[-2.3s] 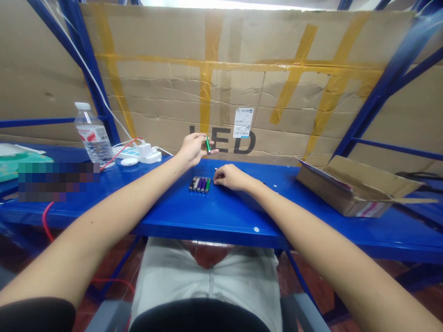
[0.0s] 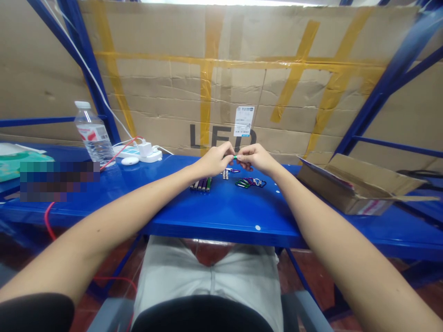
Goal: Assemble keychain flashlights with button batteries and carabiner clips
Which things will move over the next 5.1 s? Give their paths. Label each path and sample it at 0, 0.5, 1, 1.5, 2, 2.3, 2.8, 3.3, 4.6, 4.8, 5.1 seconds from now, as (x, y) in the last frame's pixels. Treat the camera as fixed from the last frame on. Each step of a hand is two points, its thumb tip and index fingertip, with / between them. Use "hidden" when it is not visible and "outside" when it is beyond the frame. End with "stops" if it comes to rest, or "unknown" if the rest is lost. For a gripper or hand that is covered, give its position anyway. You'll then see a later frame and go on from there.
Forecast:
left hand: (232, 157)/(234, 157) (232, 155)/(234, 157) (234, 162)/(232, 164) (235, 159)/(234, 161) (235, 156)/(235, 156) (232, 155)/(233, 162) (232, 160)/(230, 168) (234, 160)/(235, 163) stops
right hand: (234, 159)/(240, 164) (234, 158)/(240, 163) (234, 162)/(242, 165) (241, 160)/(243, 160) (238, 158)/(242, 162) (238, 158)/(241, 163) (237, 161)/(242, 166) (243, 163)/(245, 162) stops

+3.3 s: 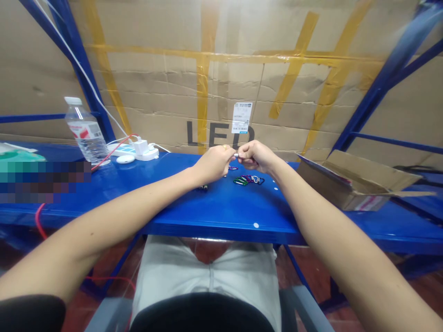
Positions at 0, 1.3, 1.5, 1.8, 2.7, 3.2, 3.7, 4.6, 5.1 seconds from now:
right hand: (241, 160)/(243, 159) (243, 161)/(241, 157) (242, 161)/(241, 158) (242, 161)/(243, 158) (242, 161)/(241, 160) (240, 159)/(241, 157) (240, 156)/(242, 155) (232, 156)/(236, 160) (235, 156)/(240, 158)

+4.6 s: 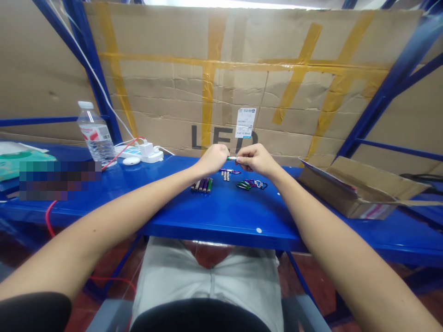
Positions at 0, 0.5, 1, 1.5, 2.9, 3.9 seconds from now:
right hand: (236, 160)/(239, 165) (239, 161)/(243, 163) (242, 162)/(245, 164) (244, 165)/(244, 162) (238, 161)/(241, 168) (240, 162)/(239, 168)

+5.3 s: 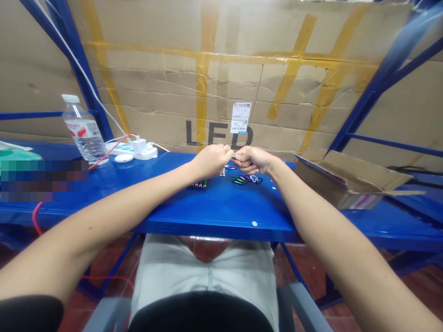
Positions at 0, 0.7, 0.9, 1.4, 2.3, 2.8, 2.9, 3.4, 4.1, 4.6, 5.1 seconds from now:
left hand: (221, 159)/(224, 160) (229, 158)/(228, 157) (230, 158)/(231, 156) (226, 153)/(225, 158) (229, 159)/(228, 162) (228, 161)/(229, 164) (227, 161)/(228, 164) (225, 158)/(230, 162) (230, 161)/(228, 167) (230, 159)/(228, 159) (231, 157)/(230, 155)

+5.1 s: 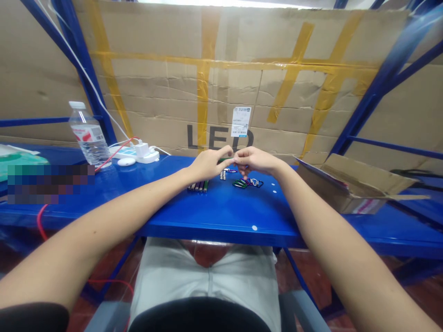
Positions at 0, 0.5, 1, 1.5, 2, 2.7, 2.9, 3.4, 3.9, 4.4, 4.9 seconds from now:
small silver flashlight end cap: hidden (231, 155) (233, 155) (232, 158) (233, 159) (232, 160) (233, 160) (235, 161) (236, 164) (236, 164) (233, 201)
left hand: (232, 160)/(231, 158) (230, 157)/(228, 157) (230, 146)/(222, 164) (235, 152)/(222, 165) (231, 157)/(225, 167) (229, 162)/(225, 162) (228, 162)/(225, 162) (222, 163)/(224, 164) (224, 164)/(227, 166) (227, 167)/(228, 165) (227, 167)/(226, 165)

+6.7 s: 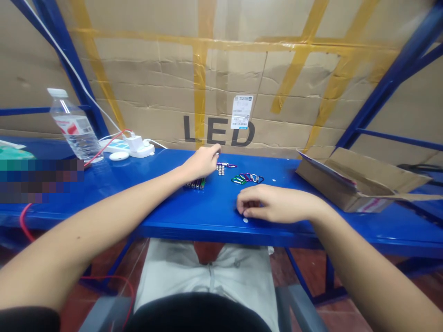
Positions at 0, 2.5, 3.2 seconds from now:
right hand: (246, 214)/(247, 219) (270, 219)/(269, 230) unknown

